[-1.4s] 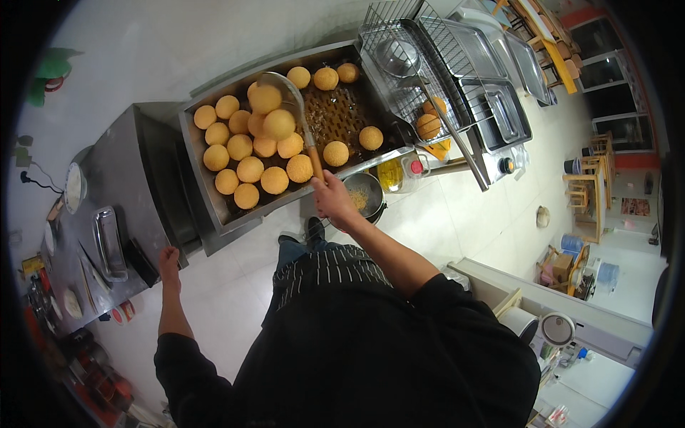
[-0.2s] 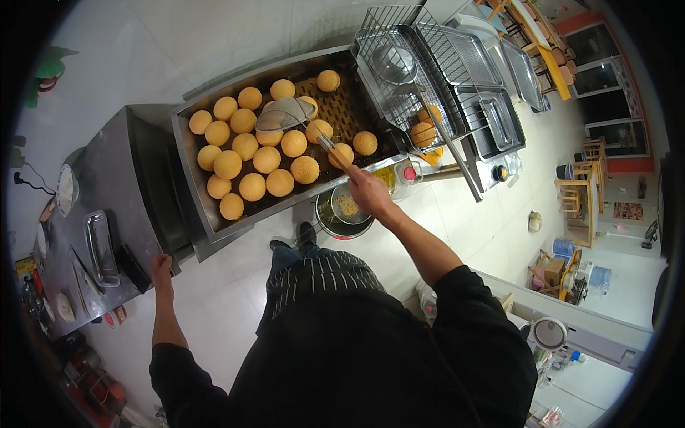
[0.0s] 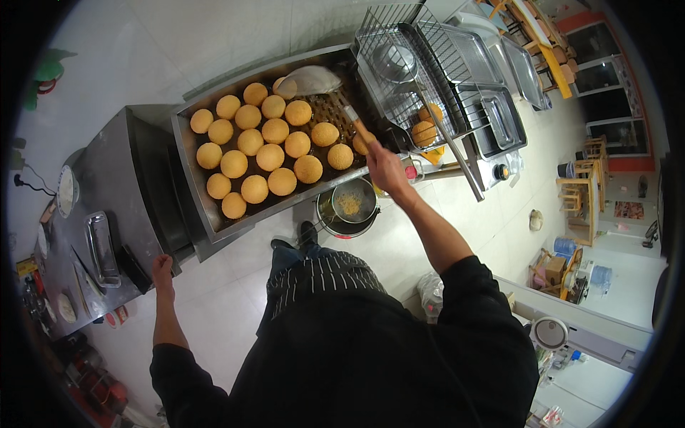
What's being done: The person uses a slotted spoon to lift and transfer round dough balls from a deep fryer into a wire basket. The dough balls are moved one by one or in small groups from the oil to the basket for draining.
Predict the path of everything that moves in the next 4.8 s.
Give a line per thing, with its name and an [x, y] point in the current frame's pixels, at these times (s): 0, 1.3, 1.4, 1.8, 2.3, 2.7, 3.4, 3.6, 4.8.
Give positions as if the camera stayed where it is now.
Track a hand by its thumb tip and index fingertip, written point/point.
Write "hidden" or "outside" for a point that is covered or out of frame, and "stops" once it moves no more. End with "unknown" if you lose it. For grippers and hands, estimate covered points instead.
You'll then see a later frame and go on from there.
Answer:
mesh skimmer with wooden handle: [336, 92] [289, 127] [320, 115] [373, 120] [377, 153] [335, 152] [288, 128] [278, 140] [287, 144]
golden dough ball: hidden [374, 141] [374, 141] [374, 141] [359, 151] [328, 135] [237, 151] [237, 151] hidden
golden dough ball: hidden [360, 121] [360, 121] [360, 121] [350, 131] [323, 116] hidden hidden hidden
right hand: [370, 156]/[371, 148] [346, 194]/[349, 188] [366, 189]/[369, 183] [403, 178]/[406, 173] [396, 201]/[398, 202] [348, 190]/[352, 195] [310, 193]/[314, 194] [313, 212]/[313, 211] [321, 209]/[322, 212]

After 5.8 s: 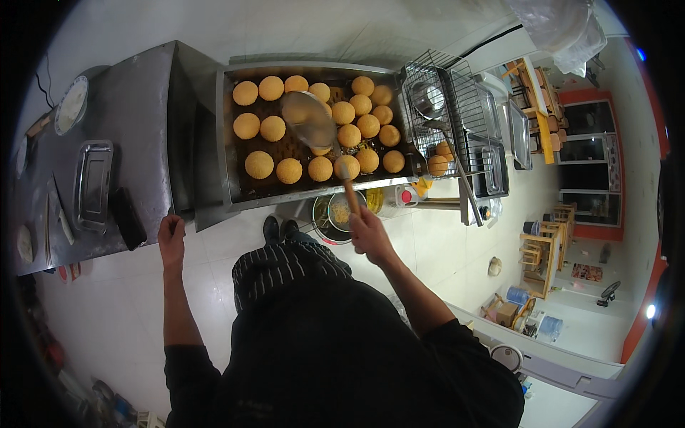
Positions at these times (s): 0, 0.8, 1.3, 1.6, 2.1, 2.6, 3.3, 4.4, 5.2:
mesh skimmer with wooden handle: [330, 146] [334, 157] [330, 157] [319, 151] [245, 76] [239, 112] [333, 118] [237, 184] [302, 161]
golden dough ball: hidden [246, 95] [246, 95] [246, 95] [246, 95] [259, 108] [348, 110] hidden hidden
golden dough ball: hidden hidden hidden hidden hidden hidden [287, 181] [265, 180] [316, 147]
golden dough ball: hidden hidden hidden hidden hidden hidden hidden [268, 154] [318, 123]
left hand: [180, 221]/[180, 221] [179, 221]/[179, 220] [246, 207]/[247, 208] [331, 195]/[340, 200] [225, 140]/[218, 127] [228, 155]/[225, 159] [332, 159]/[330, 165] [238, 230]/[234, 234] [303, 195]/[299, 198]
right hand: [351, 216]/[352, 219] [356, 223]/[357, 226] [349, 225]/[350, 228] [326, 213]/[324, 213] [357, 233]/[356, 236] [385, 251]/[384, 254] [410, 259]/[408, 261] [409, 258]/[409, 260] [403, 260]/[404, 263]

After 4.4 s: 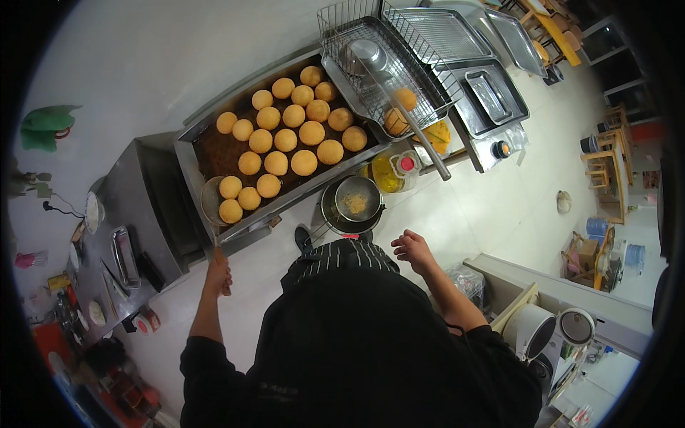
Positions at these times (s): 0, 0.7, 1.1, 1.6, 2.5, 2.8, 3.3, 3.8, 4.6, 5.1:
mesh skimmer with wooden handle: [214, 221] [240, 186] [247, 147] [233, 133] [198, 169] [226, 161] [239, 133] [227, 142] [211, 215] [246, 200]
golden dough ball: [230, 211] [241, 170] [262, 132] [326, 110] hidden hidden hidden hidden hidden hidden
golden dough ball: [230, 187] [238, 149] [263, 110] hidden hidden hidden hidden hidden hidden hidden
golden dough ball: hidden hidden hidden [204, 149] [208, 156] [223, 143] [253, 123] [313, 120] hidden hidden
golden dough ball: hidden hidden hidden hidden hidden hidden hidden hidden [234, 210] [246, 186]
left hand: [227, 257]/[226, 261] [252, 213]/[252, 217] [265, 183]/[263, 187] [246, 185]/[246, 180] [212, 197]/[213, 201] [238, 185]/[237, 188] [258, 176]/[259, 174] [234, 197]/[232, 189] [223, 253]/[224, 251] [252, 228]/[257, 225]
right hand: [401, 238]/[400, 241] [397, 242]/[398, 244] [391, 239]/[393, 242] [392, 244]/[393, 245] [388, 246]/[387, 249] [388, 243]/[387, 247] [383, 241]/[382, 244] [390, 252]/[389, 255] [393, 252]/[394, 255] [393, 245]/[393, 248]

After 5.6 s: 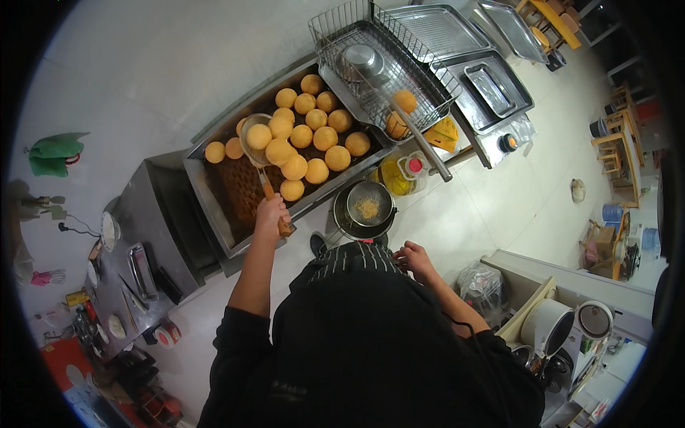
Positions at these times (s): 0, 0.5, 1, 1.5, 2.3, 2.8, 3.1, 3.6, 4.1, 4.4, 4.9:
mesh skimmer with wooden handle: [260, 165] [227, 156] [193, 172] [239, 190] [253, 151] [218, 184] [217, 222] [261, 216] [260, 179] [260, 148] [216, 168]
golden dough ball: hidden [205, 159] [207, 164] [234, 172] hidden hidden hidden hidden hidden hidden hidden
golden dough ball: hidden hidden hidden hidden hidden [238, 216] [238, 216] [258, 199] [259, 160] [299, 118] hidden
left hand: [280, 197]/[279, 194] [241, 207]/[237, 199] [199, 211]/[195, 205] [252, 217]/[253, 217] [269, 188]/[267, 186] [225, 236]/[219, 228] [224, 266]/[220, 261] [270, 245]/[273, 243] [274, 217]/[275, 212] [279, 194]/[277, 187] [227, 216]/[224, 209]
right hand: [402, 251]/[403, 253] [399, 251]/[400, 254] [394, 251]/[396, 255] [392, 252]/[392, 256] [395, 245]/[395, 248] [392, 247]/[390, 249] [392, 246]/[392, 248] [395, 247]/[395, 249] [396, 250]/[393, 253] [399, 247]/[397, 250] [383, 234]/[382, 241]

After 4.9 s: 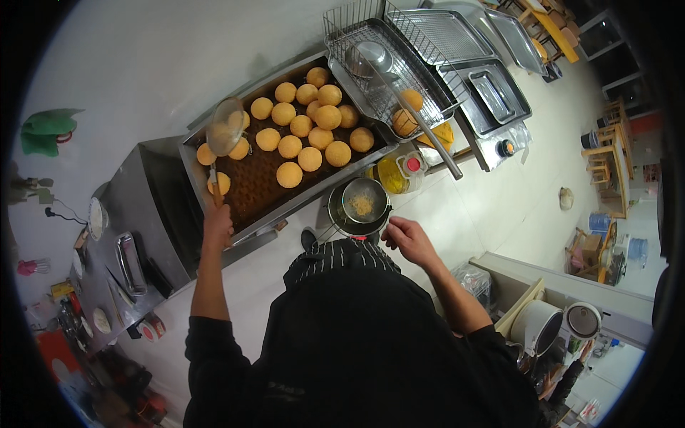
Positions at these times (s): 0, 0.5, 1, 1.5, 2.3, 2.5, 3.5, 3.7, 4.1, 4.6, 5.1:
mesh skimmer with wooden handle: [216, 154] [195, 166] [236, 171] [246, 141] [213, 160] [198, 174] [253, 193] [251, 169] [254, 149] [283, 162] [243, 132]
golden dough ball: [207, 154] [212, 158] [237, 156] [265, 129] hidden hidden hidden hidden hidden hidden hidden
golden dough ball: hidden hidden hidden hidden hidden [233, 209] [258, 175] [266, 152] [327, 132] hidden hidden
left hand: [225, 205]/[222, 199] [201, 201]/[198, 197] [247, 198]/[248, 198] [264, 185]/[263, 182] [223, 216]/[219, 208] [209, 226]/[204, 220] [260, 225]/[264, 221] [264, 206]/[265, 203] [275, 186]/[273, 181] [300, 206]/[310, 195] [265, 207]/[284, 208]
right hand: [390, 229]/[388, 236] [227, 388]/[246, 386] outside outside [564, 361]/[574, 342] [469, 246]/[484, 250] [410, 250]/[403, 249] [417, 250]/[410, 250] [422, 246]/[421, 248] [316, 228]/[307, 228] [257, 224]/[256, 225]

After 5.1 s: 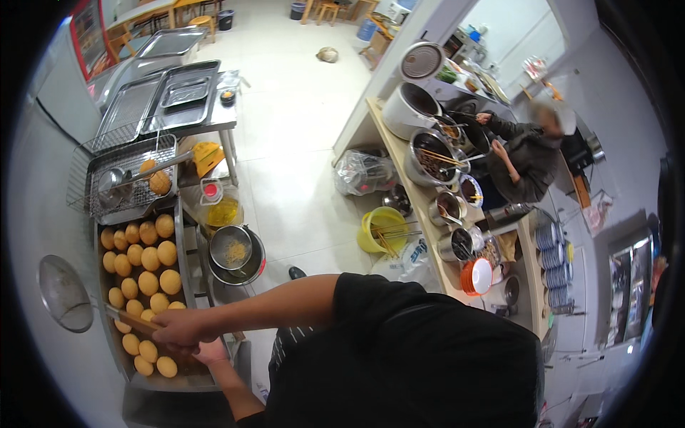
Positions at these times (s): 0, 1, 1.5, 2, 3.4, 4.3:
mesh skimmer with wooden handle: [92, 306] [157, 284] [237, 230] [245, 243] [111, 265] [115, 245]
left hand: [183, 335]/[190, 320] [183, 323]/[201, 298] [260, 288]/[282, 285] [257, 279]/[271, 278] outside outside
right hand: [161, 338]/[166, 342] [211, 295]/[219, 296] [287, 255]/[286, 252] [277, 261]/[273, 257] [157, 273]/[150, 268] [155, 240]/[148, 236]

